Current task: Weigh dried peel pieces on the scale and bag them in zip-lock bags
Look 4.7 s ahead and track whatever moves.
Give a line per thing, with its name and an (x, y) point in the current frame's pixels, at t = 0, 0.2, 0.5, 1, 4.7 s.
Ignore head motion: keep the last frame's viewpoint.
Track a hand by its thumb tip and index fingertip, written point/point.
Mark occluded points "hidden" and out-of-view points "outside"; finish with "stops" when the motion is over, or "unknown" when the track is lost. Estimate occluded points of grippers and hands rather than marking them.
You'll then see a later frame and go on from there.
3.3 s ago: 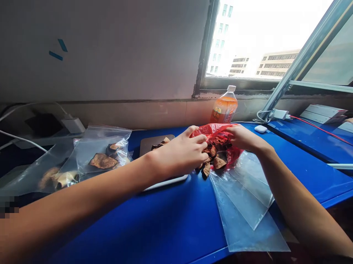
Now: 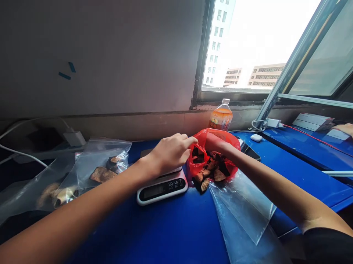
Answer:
flat tan peel piece: hidden hidden hidden (154, 182) (149, 173)
left hand: (188, 150)/(196, 144) (170, 149)/(175, 144) (153, 183)/(158, 178) (147, 185)/(150, 186) (121, 241)/(142, 228)

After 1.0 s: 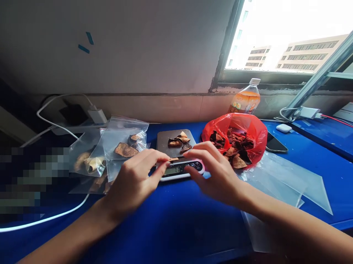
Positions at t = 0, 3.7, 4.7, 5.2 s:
flat tan peel piece: (174, 159) (169, 150) stops
dark brown peel piece: hidden hidden (194, 192) (175, 170)
left hand: (166, 162)/(169, 163) (147, 206)/(166, 199) (182, 198)/(193, 183) (165, 174)/(170, 174)

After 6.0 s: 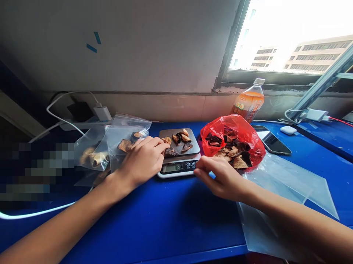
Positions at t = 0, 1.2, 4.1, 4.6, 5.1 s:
flat tan peel piece: (167, 141) (168, 156) hidden hidden hidden
left hand: (160, 150)/(169, 148) (162, 157)/(163, 156) (205, 139)/(206, 142) (229, 139)/(223, 136) (242, 125)/(237, 121)
right hand: (194, 171)/(199, 176) (203, 155)/(219, 171) (222, 143)/(220, 149) (233, 145)/(229, 149) (230, 147)/(232, 151)

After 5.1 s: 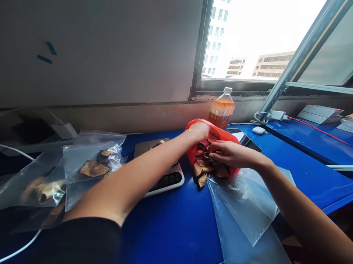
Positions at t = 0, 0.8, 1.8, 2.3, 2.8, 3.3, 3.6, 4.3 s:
thin brown peel fragment: hidden hidden hidden hidden hidden (179, 154) (188, 140) (160, 149)
left hand: (218, 131)/(214, 129) (139, 150)/(146, 145) (115, 182)/(127, 180) (135, 153)/(136, 156) (146, 156)/(144, 159) (171, 150)/(170, 145) (190, 137)/(189, 136) (154, 151)/(160, 149)
right hand: (209, 155)/(212, 159) (207, 151)/(210, 154) (202, 155)/(205, 162) (205, 152)/(207, 158) (190, 153)/(196, 156) (191, 161)/(187, 146) (192, 143)/(192, 144) (212, 150)/(205, 151)

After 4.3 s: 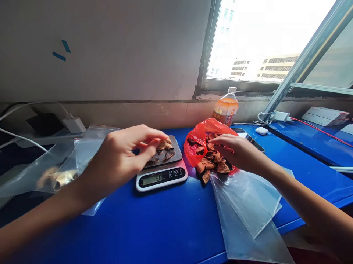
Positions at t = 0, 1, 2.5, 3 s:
thin brown peel fragment: (167, 142) (157, 150) stops
left hand: (161, 143)/(167, 142) (148, 150)/(155, 152) (145, 171)/(151, 168) (130, 178)/(134, 183)
right hand: (216, 147)/(208, 147) (215, 165)/(212, 164) (219, 157)/(216, 157) (219, 132)/(223, 138)

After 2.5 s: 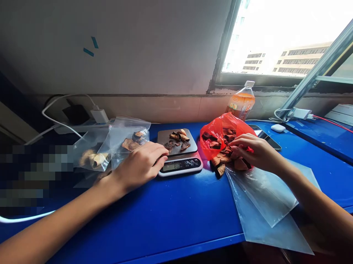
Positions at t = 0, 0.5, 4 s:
red plastic bag of dried peel: (226, 142) (228, 143) (235, 142)
left hand: (165, 157)/(169, 156) (155, 161)/(157, 166) unknown
right hand: (234, 149)/(230, 149) (236, 124)/(239, 131) (251, 150)/(256, 155)

